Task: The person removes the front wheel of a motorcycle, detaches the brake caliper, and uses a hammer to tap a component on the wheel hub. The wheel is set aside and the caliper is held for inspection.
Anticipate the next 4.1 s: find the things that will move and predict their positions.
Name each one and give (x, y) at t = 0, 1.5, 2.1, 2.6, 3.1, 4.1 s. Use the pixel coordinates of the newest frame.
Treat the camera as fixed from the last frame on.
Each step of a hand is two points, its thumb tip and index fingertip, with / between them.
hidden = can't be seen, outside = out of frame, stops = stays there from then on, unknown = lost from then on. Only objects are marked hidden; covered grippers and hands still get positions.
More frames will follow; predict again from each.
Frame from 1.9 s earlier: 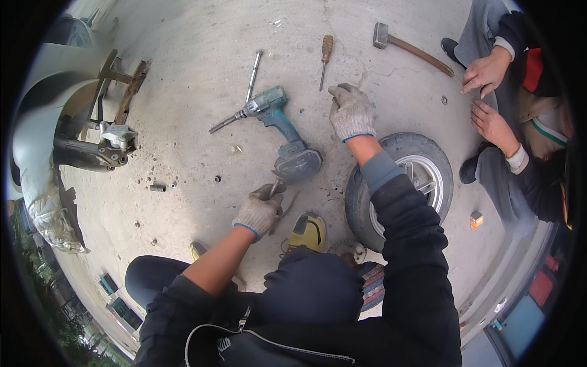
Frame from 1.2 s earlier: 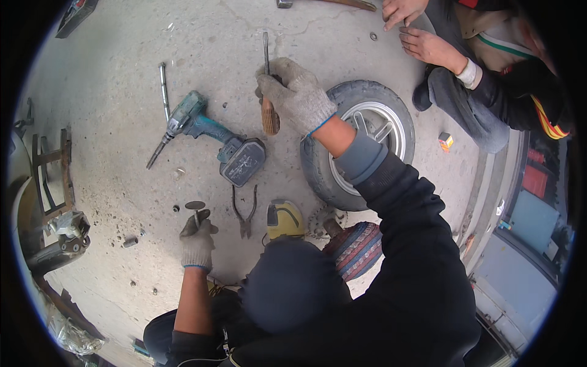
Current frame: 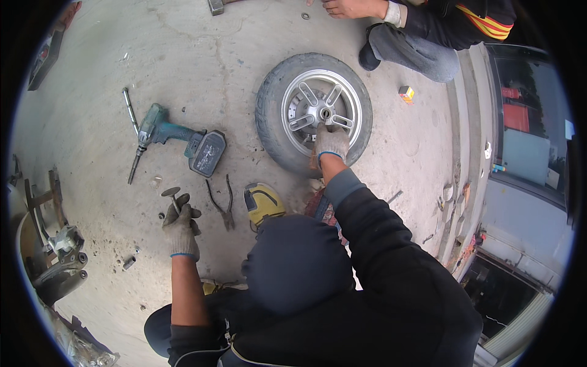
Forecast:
wooden-handled screwdriver: (316, 147) (351, 110) (334, 125) stops
wooden-handled hammer: (225, 3) (225, 3) outside (234, 13) (254, 32) (415, 197)
metal punch with flat round head: (173, 198) (172, 201) (187, 246) (210, 239) (172, 174) (326, 99)
left hand: (186, 205)/(187, 196) (177, 206)/(182, 204) (193, 252)/(192, 251) (211, 240)/(214, 246) (180, 177)/(185, 167) (329, 110)/(327, 104)
right hand: (321, 121)/(320, 127) (346, 105)/(352, 98) (259, 4)/outside (253, 15)/(252, 7) (267, 65)/(267, 52) (396, 219)/(403, 211)

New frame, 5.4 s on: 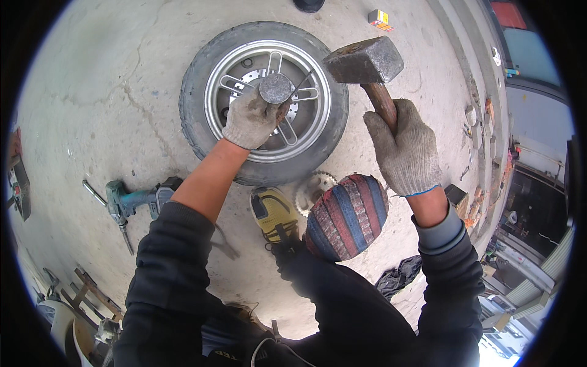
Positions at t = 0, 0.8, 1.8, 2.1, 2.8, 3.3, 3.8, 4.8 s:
wooden-handled hammer: (376, 90) (375, 71) (382, 119) (360, 110) (436, 69) (401, 129) (362, 165) (362, 165)
metal punch with flat round head: (275, 90) (293, 96) (256, 76) (282, 84) (299, 86) (171, 104) (172, 225) hidden
motorcycle wheel with tire: (264, 103) (264, 103) (264, 103) (264, 103) (264, 103) (264, 103) (264, 103) (109, 156)
left hand: (281, 104)/(283, 95) (283, 105)/(287, 96) (272, 91)/(278, 83) (283, 99)/(285, 88) (287, 102)/(288, 93) (198, 115)/(197, 107) (186, 230)/(184, 227) (72, 190)/(48, 158)
right hand: (371, 117)/(386, 112) (374, 109)/(391, 97) (371, 140)/(389, 138) (358, 139)/(374, 134) (369, 81)/(380, 81) (396, 147)/(406, 153) (366, 123)/(379, 121) (174, 295)/(136, 252)

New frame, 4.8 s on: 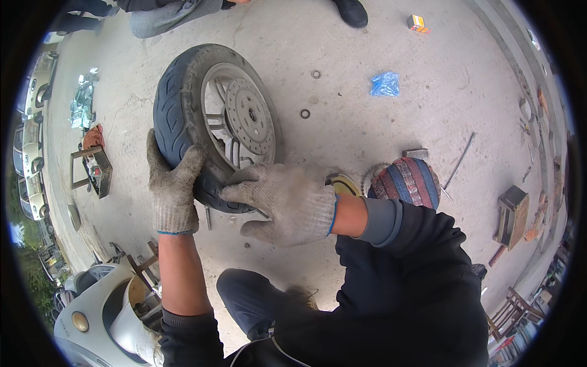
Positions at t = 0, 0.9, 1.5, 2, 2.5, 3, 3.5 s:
motorcycle wheel with tire: (220, 127) (206, 137) (209, 128) (207, 130) (205, 132) stops
small metal spacer ring: (316, 74) (316, 74) (316, 74) (315, 76) (234, 116) stops
left hand: (189, 144)/(161, 130) (172, 164)/(147, 155) (171, 158)/(144, 148) (168, 152)/(145, 146) (170, 151)/(145, 147) stops
right hand: (250, 226)/(229, 191) (250, 149)/(234, 127) (279, 100)/(272, 99) (313, 77)/(314, 72) (234, 119)/(234, 112) (238, 116)/(236, 109) (238, 111)/(237, 100)

